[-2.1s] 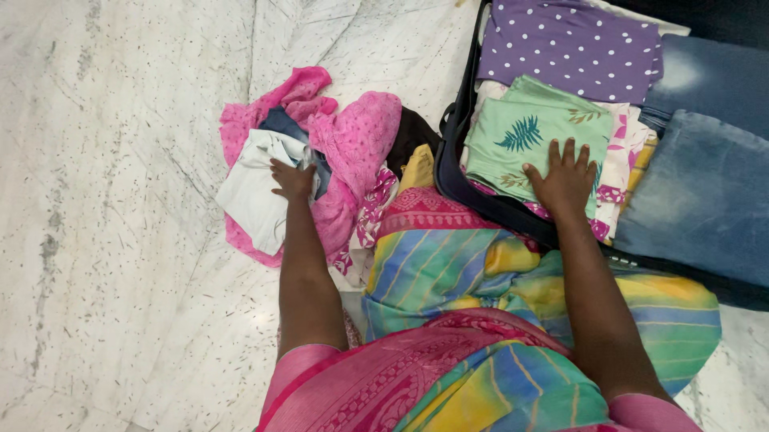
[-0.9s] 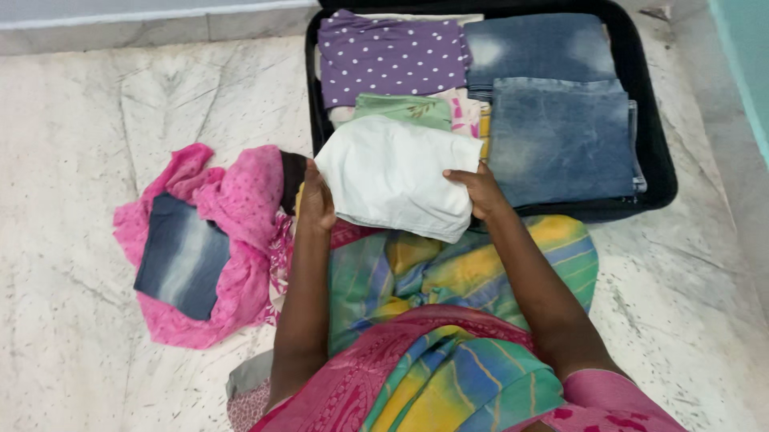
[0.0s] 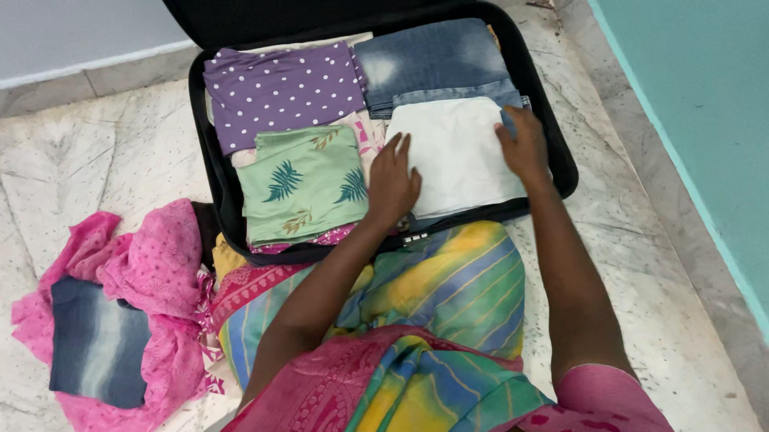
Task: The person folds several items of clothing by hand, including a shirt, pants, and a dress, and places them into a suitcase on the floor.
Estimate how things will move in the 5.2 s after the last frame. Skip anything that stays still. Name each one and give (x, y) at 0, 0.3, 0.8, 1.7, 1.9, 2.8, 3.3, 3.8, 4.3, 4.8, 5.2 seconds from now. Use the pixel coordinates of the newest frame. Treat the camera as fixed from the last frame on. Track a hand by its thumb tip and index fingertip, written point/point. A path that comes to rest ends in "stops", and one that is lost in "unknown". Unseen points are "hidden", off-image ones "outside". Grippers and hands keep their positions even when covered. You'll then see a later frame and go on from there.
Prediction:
left hand: (414, 172)/(404, 135) (452, 178)/(431, 136) (441, 187)/(411, 150) (437, 153)/(418, 121) (448, 118)/(454, 96) (442, 106)/(440, 76) (446, 160)/(424, 119) (457, 185)/(433, 137) (453, 204)/(430, 147) (445, 194)/(420, 141) (430, 184)/(397, 151)
right hand: (497, 127)/(506, 107) (436, 157)/(437, 127) (468, 137)/(484, 110) (498, 117)/(512, 111) (489, 165)/(514, 163) (522, 162)/(530, 149) (443, 122)/(458, 94) (433, 155)/(441, 123) (453, 136)/(476, 112) (423, 150)/(430, 124) (442, 139)/(470, 119)

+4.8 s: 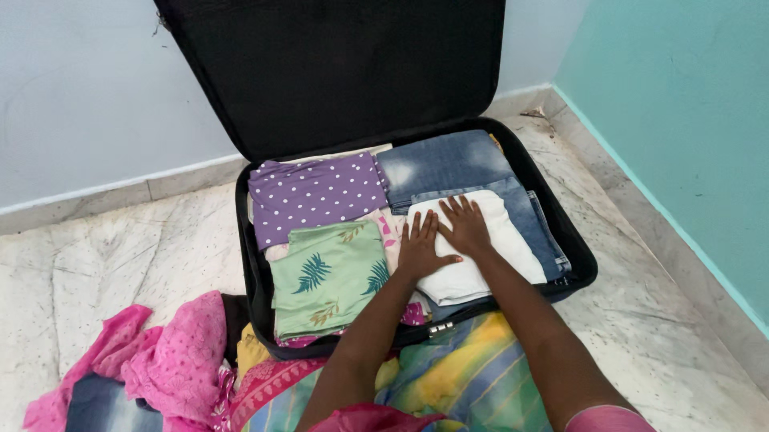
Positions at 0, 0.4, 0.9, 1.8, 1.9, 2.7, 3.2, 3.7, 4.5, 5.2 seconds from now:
left hand: (461, 261)/(434, 213) (446, 252)/(412, 223) (467, 288)/(431, 241) (456, 254)/(423, 213) (451, 249)/(414, 213) (471, 270)/(428, 227) (504, 222)/(504, 192) (465, 192)/(445, 168) (438, 285)/(403, 255) (168, 392)/(151, 394)
right hand: (437, 221)/(442, 198) (454, 210)/(478, 193) (434, 228)/(446, 205) (453, 203)/(472, 182) (464, 198)/(488, 180) (469, 204)/(499, 185) (475, 246)/(506, 225) (471, 248)/(503, 229) (443, 267)/(461, 236) (262, 364)/(246, 339)

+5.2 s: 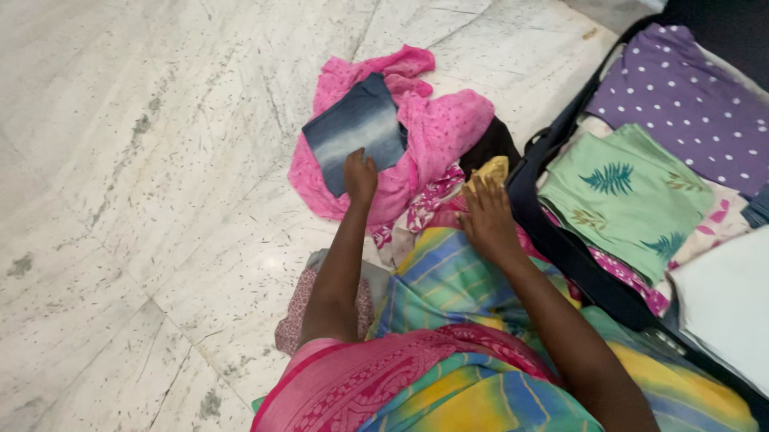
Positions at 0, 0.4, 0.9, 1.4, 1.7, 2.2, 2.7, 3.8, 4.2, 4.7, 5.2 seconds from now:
folded blue jeans with faded stripe: (353, 133) (361, 137) (368, 128) (490, 90) outside (700, 275) outside outside outside stops
left hand: (375, 158)/(365, 149) (347, 163)/(324, 169) (359, 137)/(353, 138) (476, 72)/(477, 47) (757, 110)/(761, 95) (648, 222)/(658, 205) (749, 181)/(741, 147) (754, 205)/(760, 166) (741, 199)/(729, 157) (735, 228)/(731, 183) (733, 219)/(715, 173)
right hand: (462, 215)/(470, 186) (451, 214)/(458, 192) (454, 217)/(460, 197) (585, 193)/(581, 177) (766, 234)/(710, 197) (728, 291)/(742, 269) outside outside outside (730, 199)/(763, 182) outside

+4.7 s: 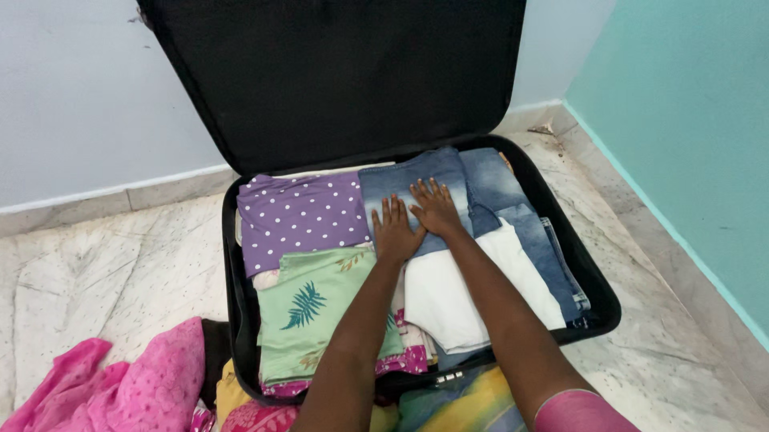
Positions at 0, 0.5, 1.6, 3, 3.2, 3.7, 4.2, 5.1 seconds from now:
pink dotted garment: (120, 388) (120, 388) (120, 388) (120, 388) (120, 388) (120, 388) (77, 426) outside
left hand: (426, 221)/(399, 198) (419, 217)/(387, 199) (413, 220)/(390, 202) (423, 219)/(401, 200) (427, 232)/(401, 211) (298, 295)/(276, 279) (104, 407)/(63, 415) (254, 304)/(254, 299)
right hand: (411, 203)/(414, 180) (447, 198)/(468, 183) (431, 212)/(446, 193) (438, 187)/(461, 170) (443, 197)/(465, 183) (360, 255)/(375, 228) (312, 288)/(320, 263) (314, 294)/(318, 272)

